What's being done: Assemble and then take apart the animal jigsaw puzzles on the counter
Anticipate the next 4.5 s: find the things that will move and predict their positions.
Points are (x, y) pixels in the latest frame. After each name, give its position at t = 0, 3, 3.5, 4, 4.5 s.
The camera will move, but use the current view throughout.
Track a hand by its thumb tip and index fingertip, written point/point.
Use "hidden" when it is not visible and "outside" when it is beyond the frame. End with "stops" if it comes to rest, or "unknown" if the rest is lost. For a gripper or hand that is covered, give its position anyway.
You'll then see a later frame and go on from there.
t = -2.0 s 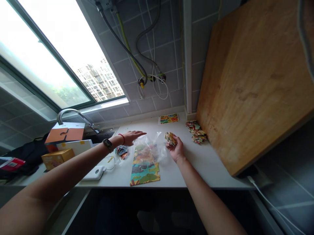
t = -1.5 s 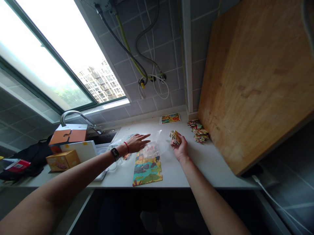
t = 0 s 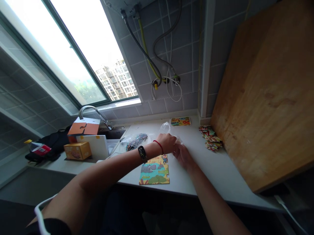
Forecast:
clear plastic bag: (168, 133) (175, 135) stops
left hand: (177, 144)/(172, 144) (143, 169)/(145, 166) (143, 168)/(145, 166) (148, 187)/(147, 170) (144, 187)/(148, 179)
right hand: (173, 143)/(174, 142) (183, 142)/(185, 140) (184, 147)/(183, 143) (180, 169)/(178, 163) (170, 190)/(164, 173)

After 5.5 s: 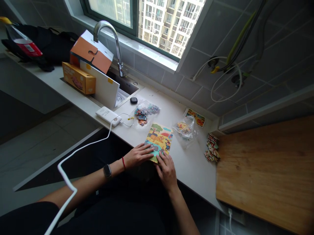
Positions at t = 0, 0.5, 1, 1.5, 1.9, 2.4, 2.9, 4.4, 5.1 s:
colorful animal jigsaw puzzle: (158, 142) (160, 139) (163, 140) (163, 142) (163, 144) stops
left hand: (148, 158)/(154, 156) (153, 151)/(156, 150) (159, 144)/(160, 145) (155, 149)/(160, 147) (155, 145)/(161, 144) (152, 161)/(160, 143) (149, 161)/(155, 149) (149, 156)/(152, 156) (153, 146)/(157, 144)
right hand: (158, 163)/(155, 155) (162, 155)/(158, 153) (166, 148)/(163, 149) (167, 152)/(166, 153) (165, 153)/(166, 156) (172, 154)/(168, 150) (162, 155)/(156, 150) (160, 164)/(158, 153) (167, 162)/(161, 153)

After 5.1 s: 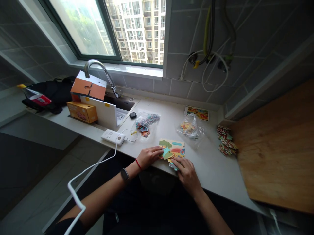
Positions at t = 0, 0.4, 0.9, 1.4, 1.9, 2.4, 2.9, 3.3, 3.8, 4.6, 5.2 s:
left hand: (161, 155)/(164, 152) (162, 166)/(164, 155) (164, 160)/(167, 137) (162, 156)/(166, 140) (163, 157)/(165, 141) (164, 157)/(165, 142) (162, 157)/(162, 144) (163, 157)/(162, 144) (167, 153)/(164, 144) (169, 157)/(171, 150) (167, 163)/(170, 153)
right hand: (180, 168)/(170, 160) (180, 156)/(174, 148) (175, 155)/(175, 143) (175, 154)/(178, 142) (178, 147)/(178, 140) (172, 156)/(174, 146) (169, 155)/(171, 145) (170, 156)/(170, 145) (170, 154)/(171, 147) (176, 157)/(170, 142) (178, 170)/(179, 150)

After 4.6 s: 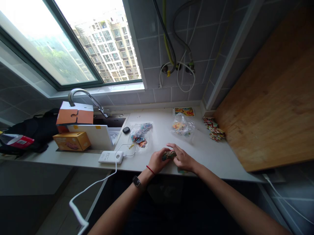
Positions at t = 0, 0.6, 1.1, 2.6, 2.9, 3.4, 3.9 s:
left hand: (170, 159)/(170, 152) (170, 165)/(170, 155) (169, 161)/(170, 152) (166, 159)/(165, 149) (170, 161)/(164, 151) (157, 145)/(162, 144) (160, 148)/(165, 147)
right hand: (176, 157)/(166, 145) (181, 169)/(178, 150) (182, 162)/(180, 152) (174, 158)/(173, 151) (169, 157)/(167, 152) (166, 158)/(164, 150) (169, 158)/(169, 151)

